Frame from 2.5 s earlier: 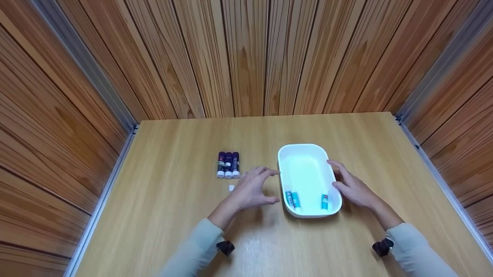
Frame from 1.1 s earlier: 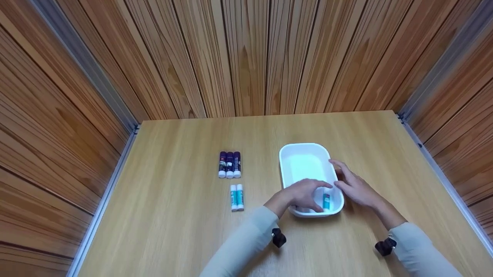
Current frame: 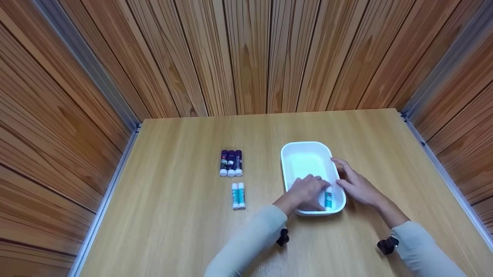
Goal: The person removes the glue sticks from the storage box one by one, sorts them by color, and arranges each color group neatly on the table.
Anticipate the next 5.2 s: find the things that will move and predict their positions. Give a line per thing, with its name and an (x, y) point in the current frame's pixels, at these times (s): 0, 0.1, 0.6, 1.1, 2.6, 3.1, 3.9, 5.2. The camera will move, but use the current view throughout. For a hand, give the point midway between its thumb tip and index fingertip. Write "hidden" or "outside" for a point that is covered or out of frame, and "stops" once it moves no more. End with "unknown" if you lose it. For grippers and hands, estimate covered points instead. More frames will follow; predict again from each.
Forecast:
teal and white glue stick: (328, 199) (328, 199) (331, 198) (329, 193) (284, 182) (255, 184) (228, 194) (229, 196)
left hand: (333, 198) (334, 199) (336, 198) (336, 194) (289, 182) (258, 184) (233, 193) (248, 189)

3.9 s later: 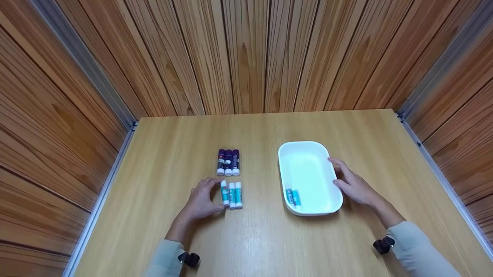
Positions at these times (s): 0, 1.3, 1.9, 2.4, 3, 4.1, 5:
teal and white glue stick: (296, 198) (296, 198) (296, 198) (296, 198) hidden hidden (309, 201)
teal and white glue stick: (290, 196) (290, 196) (290, 196) (290, 196) hidden hidden (303, 197)
left hand: (230, 192) (245, 188) (278, 192) (305, 191) (326, 190) (332, 182) (319, 193)

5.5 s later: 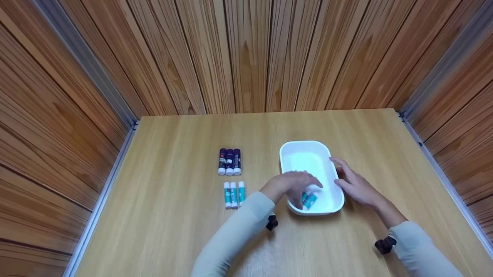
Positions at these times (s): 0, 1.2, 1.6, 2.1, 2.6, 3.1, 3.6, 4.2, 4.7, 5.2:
teal and white glue stick: (310, 201) (317, 200) (319, 200) (319, 197) (313, 192) (300, 191) (282, 188) (254, 185) (232, 186) (221, 191)
left hand: (318, 199) (321, 202) (325, 201) (324, 198) (318, 194) (307, 191) (288, 188) (259, 185) (237, 186) (226, 190)

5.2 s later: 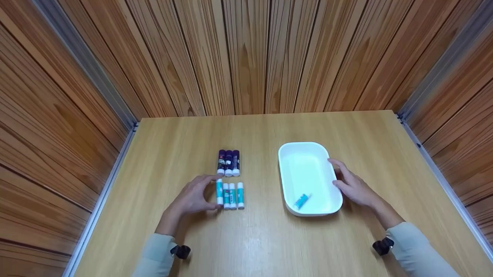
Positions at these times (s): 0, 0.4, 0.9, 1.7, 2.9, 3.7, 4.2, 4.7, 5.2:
left hand: (225, 191) (225, 195) (228, 195) (233, 189) (290, 190) (314, 195) (313, 197) (311, 198) (315, 201)

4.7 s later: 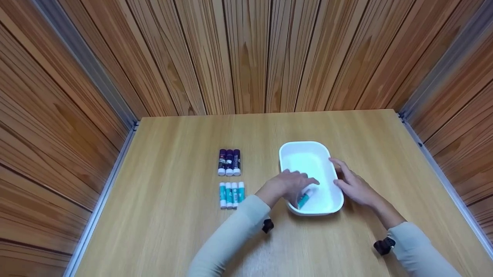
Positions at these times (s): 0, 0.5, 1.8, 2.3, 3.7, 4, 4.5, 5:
teal and white glue stick: (303, 200) (309, 198) (317, 197) (318, 194) (294, 184) (282, 183) (259, 180) (235, 180)
left hand: (312, 197) (316, 200) (323, 197) (323, 195) (299, 185) (288, 183) (263, 180) (240, 180)

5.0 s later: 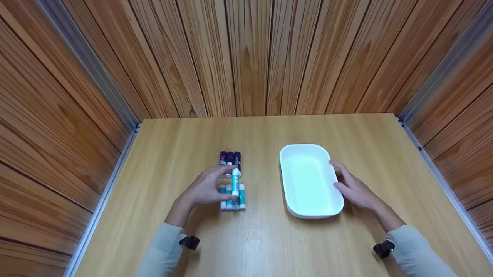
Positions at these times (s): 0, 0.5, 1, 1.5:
teal and white glue stick: (236, 182) (219, 186) (216, 195) (217, 198)
left hand: (240, 182) (224, 186) (220, 195) (223, 198)

